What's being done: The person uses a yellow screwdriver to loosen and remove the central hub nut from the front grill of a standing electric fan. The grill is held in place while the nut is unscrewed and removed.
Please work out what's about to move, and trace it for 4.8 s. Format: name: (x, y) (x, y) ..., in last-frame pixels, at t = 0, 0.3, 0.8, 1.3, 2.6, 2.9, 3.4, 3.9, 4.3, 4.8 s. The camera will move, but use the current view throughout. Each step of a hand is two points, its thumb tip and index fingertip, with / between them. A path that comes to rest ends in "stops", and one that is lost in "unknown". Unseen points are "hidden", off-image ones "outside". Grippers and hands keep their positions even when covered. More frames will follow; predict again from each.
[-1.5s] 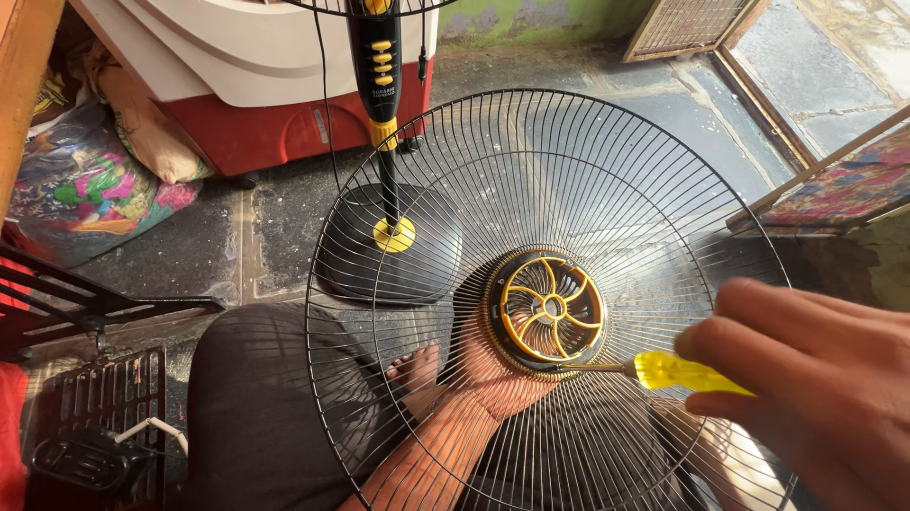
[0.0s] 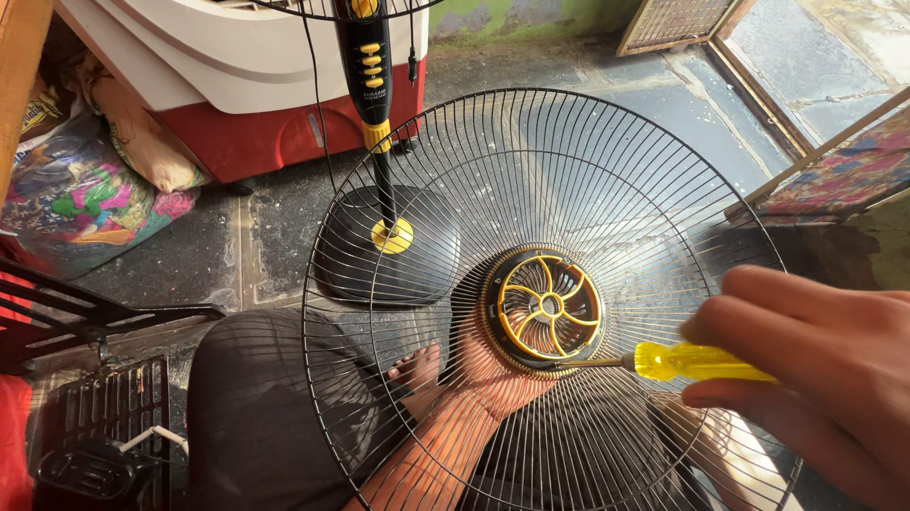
yellow screwdriver: (654, 362) (652, 366) (655, 366) (653, 366) (654, 369) (651, 369) (645, 354) (669, 344) (658, 332) (652, 314)
right hand: (724, 407)/(693, 348) (709, 408)/(694, 356) (702, 404)/(680, 343) (717, 407)/(706, 378) (706, 425)/(664, 348) (694, 427)/(672, 361) (676, 409)/(690, 361) (718, 385)/(687, 342) (666, 359)/(674, 306) (641, 342)/(648, 295)

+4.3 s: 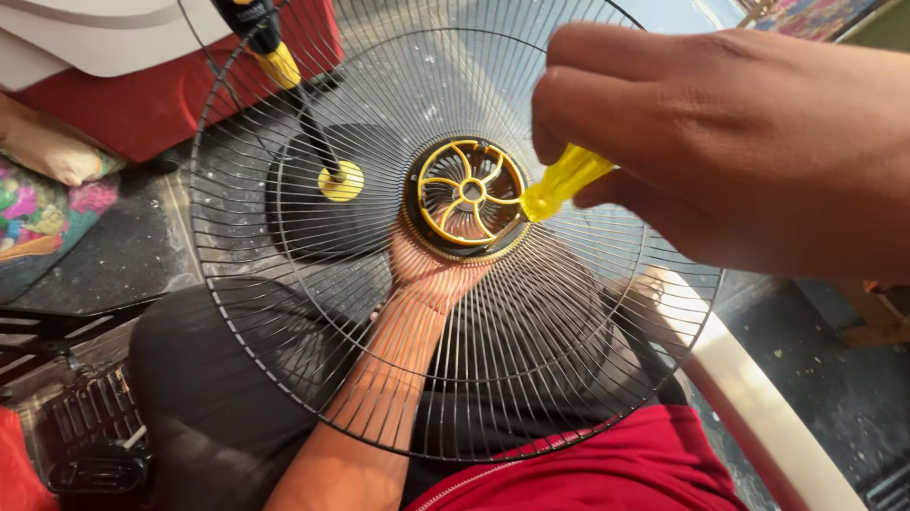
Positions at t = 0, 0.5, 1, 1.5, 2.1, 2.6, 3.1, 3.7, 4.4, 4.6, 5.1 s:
black wire fan grill with yellow hub: (469, 193) (470, 195) (456, 193) (456, 193) (460, 197) (461, 197) (459, 196) (460, 197) (458, 198) (456, 198) (450, 200)
yellow screwdriver: (552, 193) (534, 172) (514, 166) (526, 180) (530, 128) (436, 91) (432, 89) (440, 93) (423, 97) (421, 97) (376, 76)
left hand: (413, 174)/(469, 152) (412, 174)/(469, 153) (405, 178)/(455, 156) (408, 172)/(459, 154) (401, 177)/(455, 158) (407, 175)/(445, 159) (405, 173)/(444, 158) (408, 175)/(448, 159) (407, 177)/(443, 161) (404, 177)/(443, 158) (388, 176)/(440, 161)
right hand: (564, 220)/(564, 161) (530, 205)/(525, 150) (529, 166)/(485, 141) (499, 225)/(509, 180) (544, 117)/(542, 75) (436, 62)/(452, 20) (431, 59)/(451, 22) (441, 59)/(458, 21) (424, 79)/(433, 32) (428, 95)/(428, 47) (404, 34)/(361, 43)

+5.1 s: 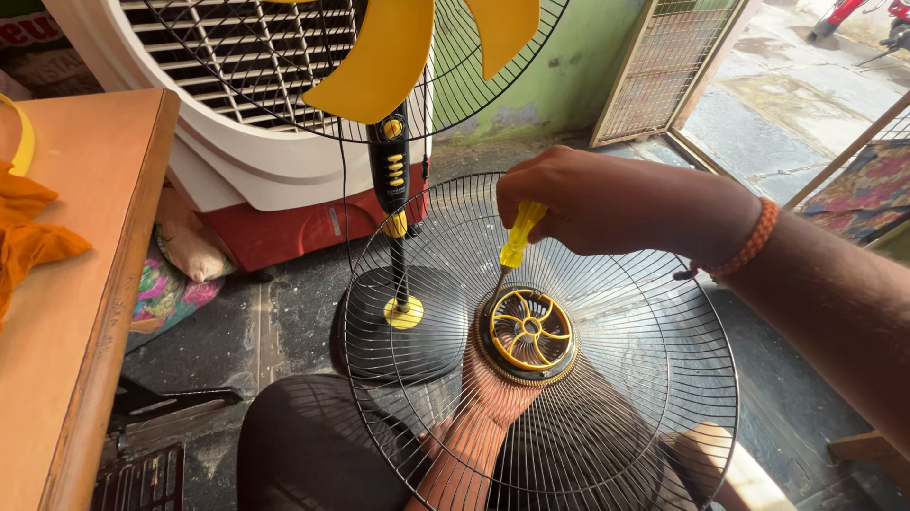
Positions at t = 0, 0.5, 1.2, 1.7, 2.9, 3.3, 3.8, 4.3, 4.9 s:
yellow screwdriver: (516, 244) (525, 247) (529, 248) (529, 255) (537, 253) (521, 249) (526, 248) (518, 246) (511, 244)
right hand: (538, 225)/(513, 226) (530, 254)/(518, 220) (542, 255)/(526, 226) (519, 247)/(541, 232) (534, 264)/(512, 204) (534, 248)/(525, 218) (520, 256)/(496, 216) (522, 247)/(510, 228) (512, 244)/(521, 212)

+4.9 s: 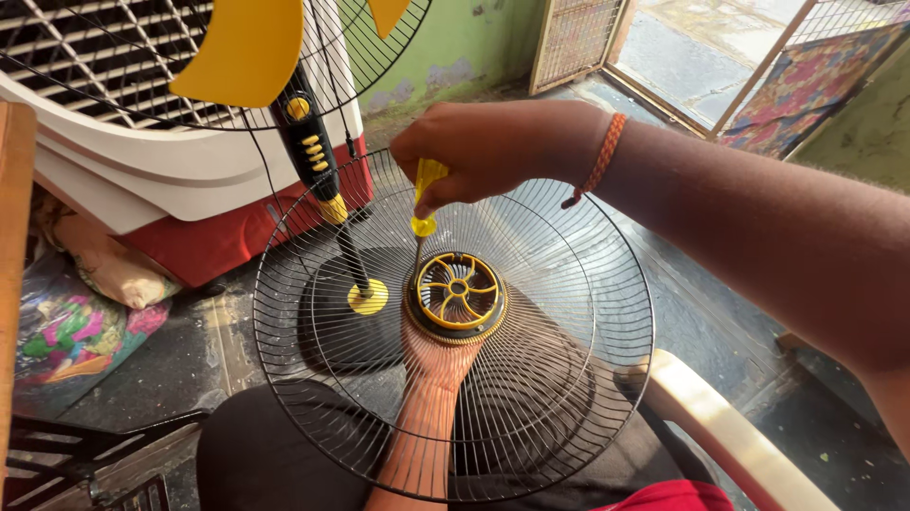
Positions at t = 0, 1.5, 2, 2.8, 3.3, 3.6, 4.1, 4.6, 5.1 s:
black wire fan grill with yellow hub: (456, 290) (467, 302) (470, 308) (495, 313) (501, 311) (500, 314) (503, 314) (507, 307) (507, 300)
yellow screwdriver: (424, 216) (635, 191) (630, 248) (658, 240) (659, 215) (606, 190) (475, 238) (475, 233) (461, 224)
left hand: (410, 283)/(449, 265) (425, 286)/(454, 274) (430, 297)/(458, 288) (298, 281)/(339, 292) (361, 278)/(350, 239) (352, 285)/(345, 238) (345, 323)/(344, 290) (342, 261)/(360, 309) (335, 256)/(359, 306)
right hand: (424, 216)/(428, 181) (594, 164)/(597, 165) (616, 279)/(621, 276) (646, 270)/(652, 251) (644, 249)/(650, 213) (574, 145)/(578, 175) (495, 158)/(480, 200) (491, 154)/(500, 189) (457, 143)/(474, 176)

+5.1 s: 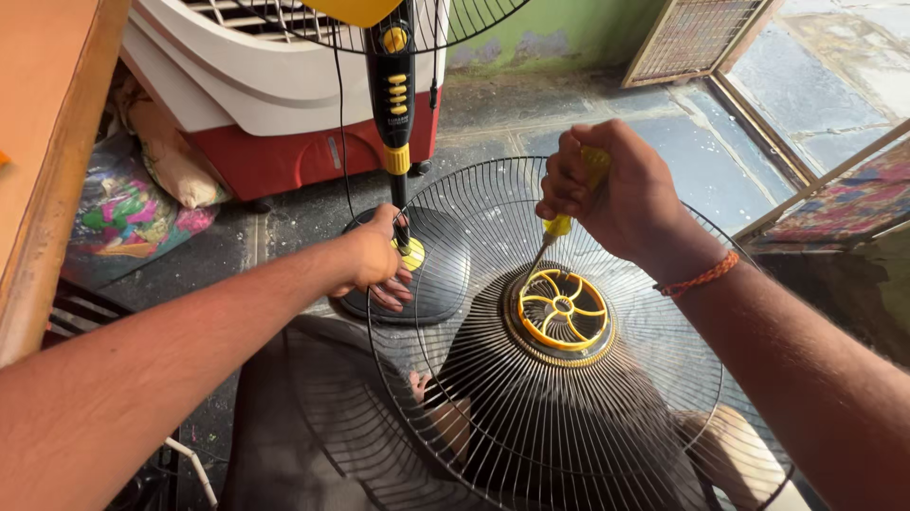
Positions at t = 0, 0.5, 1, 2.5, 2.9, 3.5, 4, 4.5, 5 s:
yellow screwdriver: (560, 223) (557, 223) (558, 226) (521, 238) (524, 241) (547, 231) (694, 273) (692, 299) (678, 296)
left hand: (395, 218)/(404, 275) (395, 221)/(404, 279) (394, 228)/(404, 274) (395, 284)/(393, 263) (395, 280)/(386, 252) (396, 275)/(385, 248) (400, 270)/(400, 247) (412, 277)/(404, 235) (411, 273)/(402, 234)
right hand: (585, 129)/(593, 172) (585, 133)/(593, 177) (586, 135)/(588, 176) (497, 201)/(518, 193) (499, 233)/(502, 204) (543, 225)/(550, 191) (744, 273)/(711, 257) (741, 300)/(710, 276) (730, 292)/(700, 272)

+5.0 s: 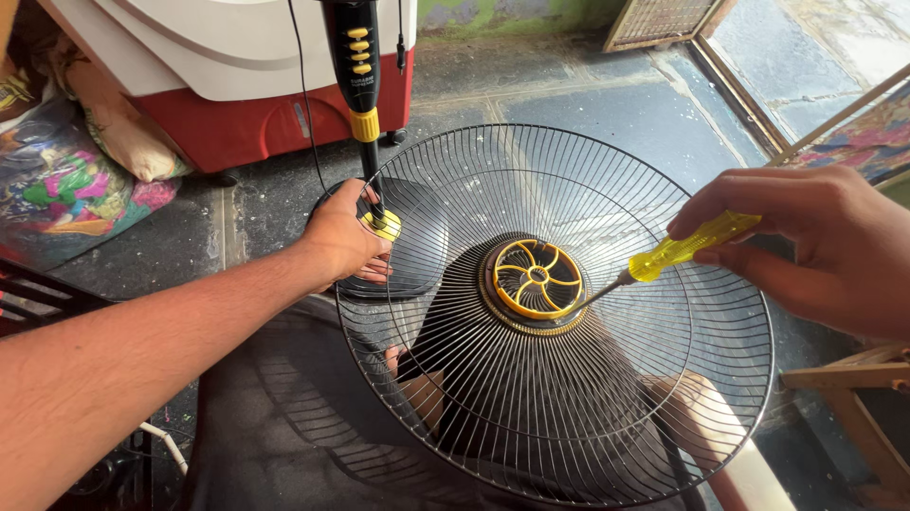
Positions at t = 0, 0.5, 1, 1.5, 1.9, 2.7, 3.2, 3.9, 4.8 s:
black wire fan grill with yellow hub: (537, 278) (536, 280) (536, 279) (537, 279) (537, 278) (538, 284) (552, 293) (550, 297) (540, 287)
yellow screwdriver: (658, 260) (652, 260) (614, 246) (606, 247) (606, 254) (619, 258) (628, 261) (624, 262) (604, 240)
left hand: (387, 244)/(377, 203) (388, 245)/(377, 205) (389, 245)/(379, 203) (387, 248)/(377, 205) (387, 246)/(375, 211) (395, 240)/(365, 190) (549, 356)/(563, 240) (552, 354)/(569, 265) (555, 349)/(567, 261)
right hand: (709, 254)/(680, 234) (701, 249)/(668, 231) (629, 240)/(609, 224) (624, 247)/(598, 220) (623, 243)/(608, 219) (637, 267)/(615, 243) (646, 279)/(626, 253) (640, 275)/(618, 251) (630, 231)/(585, 226)

